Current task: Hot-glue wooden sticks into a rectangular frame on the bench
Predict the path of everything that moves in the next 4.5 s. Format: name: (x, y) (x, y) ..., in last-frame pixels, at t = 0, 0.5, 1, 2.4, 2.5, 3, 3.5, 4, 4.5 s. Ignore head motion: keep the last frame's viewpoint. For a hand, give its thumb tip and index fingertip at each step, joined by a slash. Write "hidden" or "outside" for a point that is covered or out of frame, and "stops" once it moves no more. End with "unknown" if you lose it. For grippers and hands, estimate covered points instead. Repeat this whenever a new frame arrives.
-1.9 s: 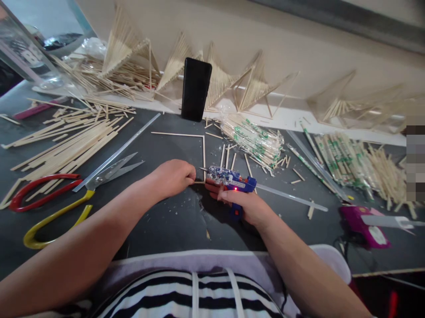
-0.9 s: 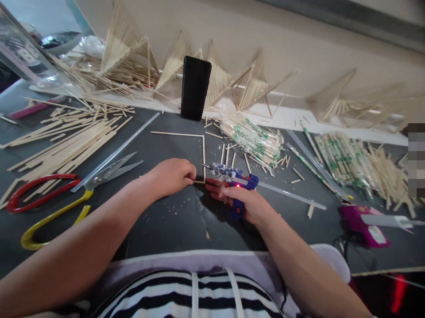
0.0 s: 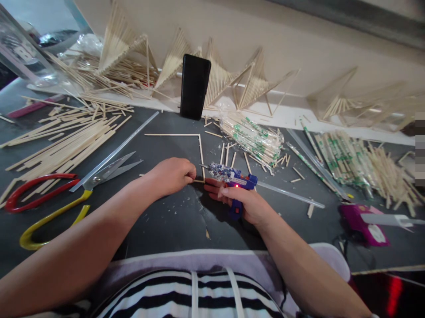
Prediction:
left hand: (190, 177)/(191, 182) (189, 178)/(190, 181) (189, 177)/(190, 182) (188, 177)/(190, 182) (188, 177)/(190, 182) (188, 177)/(190, 182) (189, 176)/(190, 182) (191, 174)/(191, 176) (171, 137)/(173, 134)
right hand: (222, 192)/(220, 193) (221, 194)/(214, 186) (221, 193)/(213, 182) (221, 194)/(214, 187) (221, 194)/(213, 186) (221, 194)/(212, 182) (221, 194)/(214, 186) (221, 192)/(216, 185) (222, 190)/(217, 180)

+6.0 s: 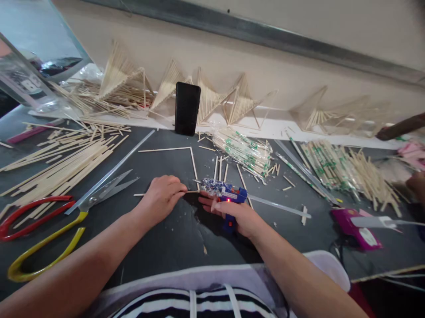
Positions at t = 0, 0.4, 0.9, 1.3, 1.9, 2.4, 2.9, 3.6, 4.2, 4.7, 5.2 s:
blue hot glue gun: (226, 193) (224, 197) (224, 197) (224, 197) (223, 197) (226, 195) (233, 193) (210, 154) (197, 175) (197, 180) (197, 181)
left hand: (183, 191)/(186, 192) (182, 192)/(186, 193) (183, 193)/(190, 193) (183, 192)/(190, 194) (179, 176)/(184, 173) (182, 169)/(188, 165) (166, 129)/(164, 129) (177, 198)/(179, 196) (179, 193)/(178, 195) (182, 193)/(182, 195) (188, 193)/(187, 196)
right hand: (214, 208)/(213, 206) (211, 212)/(211, 214) (211, 213)/(211, 214) (211, 213)/(211, 214) (211, 212)/(212, 213) (213, 211)/(210, 206) (219, 204)/(211, 204) (201, 163)/(204, 163) (196, 183)/(197, 170) (205, 183)/(197, 172) (204, 184)/(194, 172)

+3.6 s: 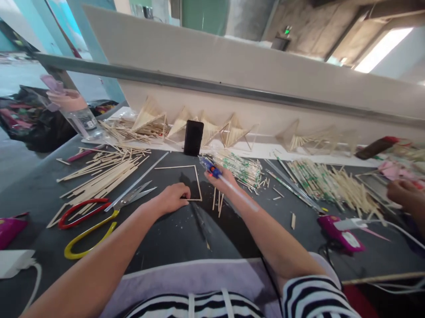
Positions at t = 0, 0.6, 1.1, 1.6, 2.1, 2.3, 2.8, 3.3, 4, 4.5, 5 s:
blue hot glue gun: (212, 168) (202, 185) (202, 190) stops
left hand: (187, 202)/(189, 201) (189, 198)/(187, 201) (191, 199)/(190, 201) (195, 200)/(195, 202) stops
right hand: (206, 174)/(208, 175) (202, 192)/(202, 182) (209, 192)/(202, 183) (208, 193)/(200, 183) (208, 194)/(201, 186) (208, 194)/(202, 187) stops

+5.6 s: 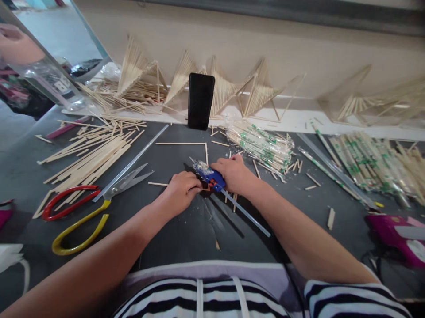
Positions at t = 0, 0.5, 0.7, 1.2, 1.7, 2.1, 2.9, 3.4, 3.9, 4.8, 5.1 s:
blue hot glue gun: (211, 177) (211, 177) (211, 177) (211, 176) (209, 176) (209, 176) (219, 169) (245, 208) (235, 201) (235, 202) (234, 196)
right hand: (218, 181)/(211, 172) (218, 180)/(212, 172) (217, 181)/(211, 172) (218, 181)/(211, 172) (217, 179)/(212, 173) (217, 179)/(211, 172) (213, 181)/(216, 170) (236, 220)/(246, 224) (227, 211)/(239, 222) (227, 213)/(241, 225) (226, 207)/(238, 222)

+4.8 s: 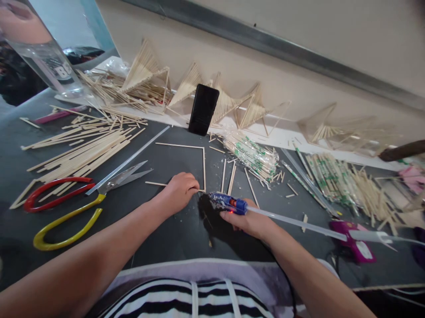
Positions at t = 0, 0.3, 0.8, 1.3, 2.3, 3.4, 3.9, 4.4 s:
blue hot glue gun: (229, 203) (230, 198) (231, 200) (227, 201) (245, 182) hidden (225, 177) (217, 173)
right hand: (222, 213)/(233, 224) (221, 207)/(232, 222) (222, 209)/(232, 222) (220, 211)/(229, 222) (230, 189)/(232, 201) unknown

